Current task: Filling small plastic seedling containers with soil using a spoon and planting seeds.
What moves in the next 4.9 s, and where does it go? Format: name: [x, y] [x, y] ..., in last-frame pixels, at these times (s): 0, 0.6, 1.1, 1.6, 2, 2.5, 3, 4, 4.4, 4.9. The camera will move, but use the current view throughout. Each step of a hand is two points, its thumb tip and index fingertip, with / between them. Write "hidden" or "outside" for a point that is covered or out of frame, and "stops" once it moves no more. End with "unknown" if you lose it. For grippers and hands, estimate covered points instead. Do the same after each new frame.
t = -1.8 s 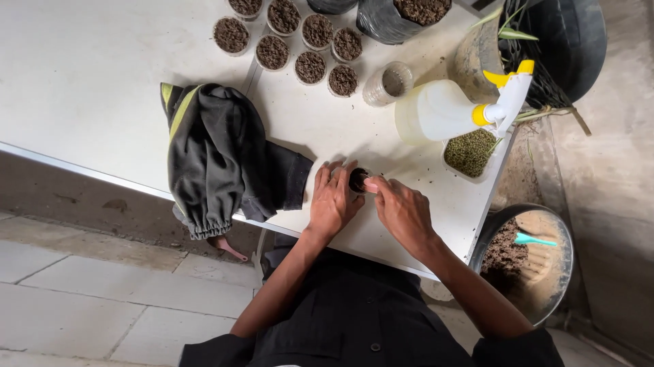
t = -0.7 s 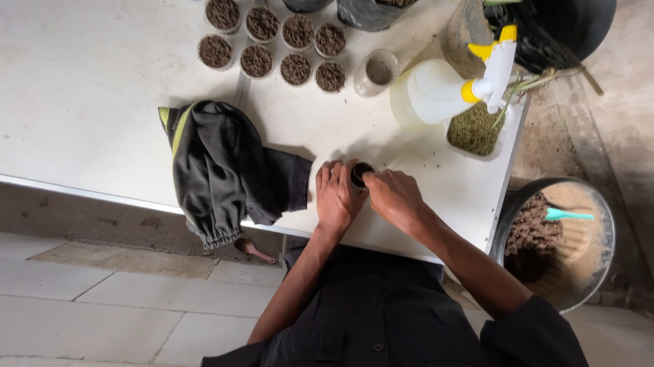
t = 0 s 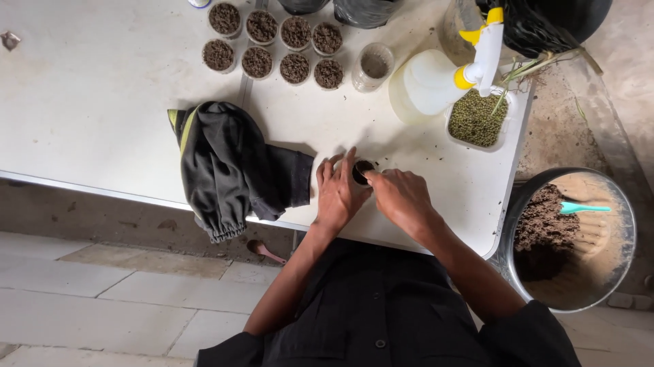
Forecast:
small clear plastic seedling cup: [363, 173] [366, 172] [371, 176] [368, 175] [368, 183] [367, 187] [365, 183] [401, 183] [496, 208] [503, 207]
small orange spoon: [365, 174] [367, 175] [377, 177] [371, 179] [375, 186] [373, 190] [368, 188] [488, 194] [551, 225] [485, 204]
left hand: [368, 193]/[353, 149] [370, 185]/[356, 160] [372, 189]/[372, 158] [371, 197]/[362, 156] [366, 202]/[365, 158] [366, 200]/[364, 163] [362, 191]/[360, 171] [414, 196]/[400, 169] [498, 222]/[508, 190] [501, 218]/[515, 189]
right hand: [376, 183]/[375, 192] [384, 182]/[378, 190] [390, 186]/[387, 194] [379, 187]/[375, 193] [389, 198]/[387, 206] [383, 204]/[377, 201] [375, 197]/[374, 203] [493, 217]/[483, 197] [554, 233]/[554, 230] [487, 205]/[488, 208]

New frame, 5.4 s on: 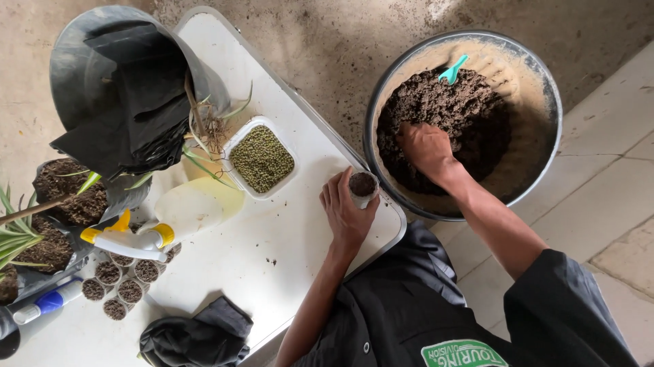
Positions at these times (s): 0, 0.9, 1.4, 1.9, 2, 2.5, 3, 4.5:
small clear plastic seedling cup: [363, 187] [359, 186] [358, 188] [358, 187] [355, 185] [355, 186] [354, 186] [350, 194]
small orange spoon: [403, 134] [403, 157] [357, 182] [358, 185] [360, 192] [352, 201] [349, 199] [344, 213]
left hand: [379, 189]/[351, 168] [372, 191]/[344, 169] [372, 194]/[339, 171] [373, 195]/[335, 175] [370, 198]/[330, 174] [364, 196]/[339, 178] [365, 202]/[337, 185] [355, 209]/[330, 190]
right hand: [398, 142]/[407, 140] [413, 158]/[405, 156] [379, 184]/[360, 180] [372, 185]/[365, 181] [368, 193]/[361, 193] [354, 207]/[374, 219] [356, 205]/[368, 216] [348, 223]/[361, 233]

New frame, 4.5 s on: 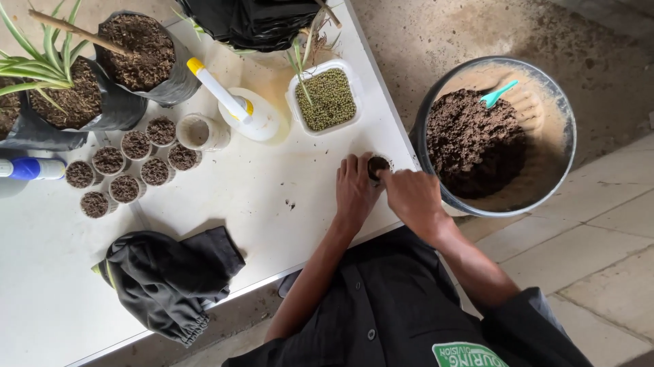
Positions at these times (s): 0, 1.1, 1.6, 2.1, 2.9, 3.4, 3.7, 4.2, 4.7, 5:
small clear plastic seedling cup: [378, 168] [372, 167] [370, 167] [370, 167] [321, 189] [317, 185] [317, 172] [321, 165] [305, 172] [292, 185]
small orange spoon: [381, 173] [437, 135] [450, 167] [449, 172] [447, 182] hidden hidden hidden hidden hidden
left hand: [381, 182]/[368, 155] [387, 176]/[364, 152] [295, 216]/[272, 198] [294, 208]/[291, 204] [318, 192]/[319, 186] [330, 198]/[308, 176] [329, 183]/[310, 163] [333, 175]/[314, 153] [315, 186]/[299, 165] [300, 201]/[282, 177]
right hand: [388, 178]/[394, 193] [444, 151]/[438, 148] [453, 152]/[456, 146] [400, 151]/[389, 140] [322, 191]/[317, 177] [329, 107]/[328, 90] [327, 104]/[327, 95] [321, 103]/[322, 99] stops

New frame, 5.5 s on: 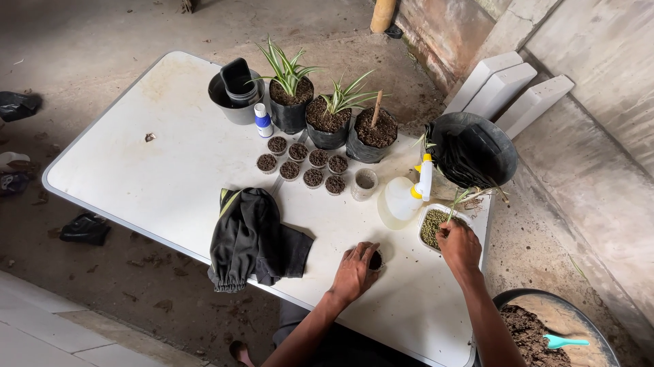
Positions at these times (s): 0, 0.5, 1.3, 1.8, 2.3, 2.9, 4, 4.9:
small clear plastic seedling cup: [373, 261] [397, 266] [416, 256] [410, 256] [394, 257] [350, 247] [343, 239] [358, 247]
left hand: [376, 275]/[378, 244] [406, 277]/[406, 247] [431, 264]/[428, 235] [425, 266]/[420, 236] [404, 267]/[401, 236] [363, 256]/[348, 224] [348, 252]/[335, 213] [359, 245]/[356, 222]
right hand: [442, 235]/[441, 230] [437, 237]/[443, 226] [438, 232]/[439, 229] [444, 234]/[444, 230] [404, 254]/[401, 249] [359, 242]/[350, 237] [346, 232]/[343, 235] [405, 243]/[397, 233]

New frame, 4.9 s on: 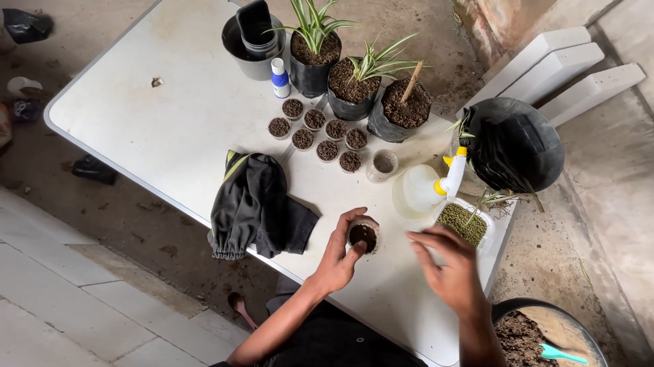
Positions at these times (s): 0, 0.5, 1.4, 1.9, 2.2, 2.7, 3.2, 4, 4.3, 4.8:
small clear plastic seedling cup: [363, 236] [372, 243] [379, 245] [383, 251] [383, 256] [388, 260] [388, 260] [380, 261] [384, 257] [397, 253]
left hand: [364, 239]/[365, 212] [366, 244]/[379, 220] [375, 250]/[385, 217] [378, 256]/[387, 221] [380, 272]/[386, 226] [384, 281]/[389, 229] [387, 281]/[387, 225] [377, 279]/[378, 221] [379, 277]/[384, 219] [399, 253]/[406, 222]
right hand: [415, 244]/[409, 233] [449, 239]/[455, 228] [462, 241]/[464, 238] [439, 252]/[434, 250] [407, 261]/[401, 262] [409, 273]/[386, 257] [420, 259]/[393, 251] [422, 258]/[385, 249] [417, 263]/[389, 260] [490, 247]/[480, 233]

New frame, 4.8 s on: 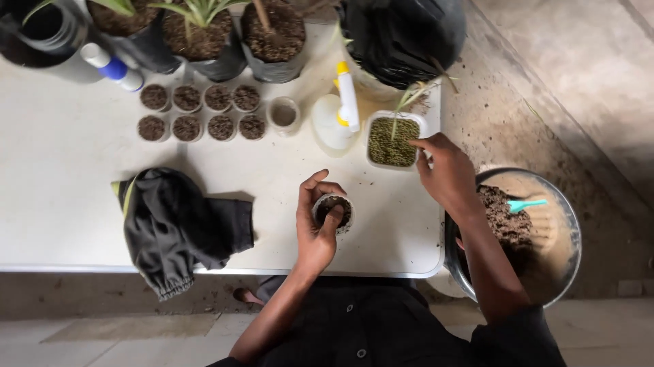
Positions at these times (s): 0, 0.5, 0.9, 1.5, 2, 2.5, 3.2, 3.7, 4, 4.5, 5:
small clear plastic seedling cup: [332, 212] [368, 193] [384, 180] [438, 241] [539, 322] [606, 322] [641, 323] [566, 292] [495, 238] [474, 222] [461, 216]
left hand: [335, 211]/[327, 175] [370, 190]/[365, 160] [370, 171]/[379, 152] [446, 226]/[459, 204] [552, 305]/[560, 283] [618, 299]/[626, 283] [652, 302]/outside [576, 273]/[589, 258] [505, 243]/[511, 220] [481, 229]/[490, 209] [470, 235]/[470, 202]
right hand: [425, 153]/[411, 143] [402, 156]/[402, 155] [415, 149]/[415, 144] [485, 276]/[454, 256] [556, 333]/[545, 319] outside/[629, 347] outside/[643, 338] [594, 308]/[575, 309] [558, 263]/[555, 242] [461, 242]/[461, 238] [461, 254]/[459, 260]

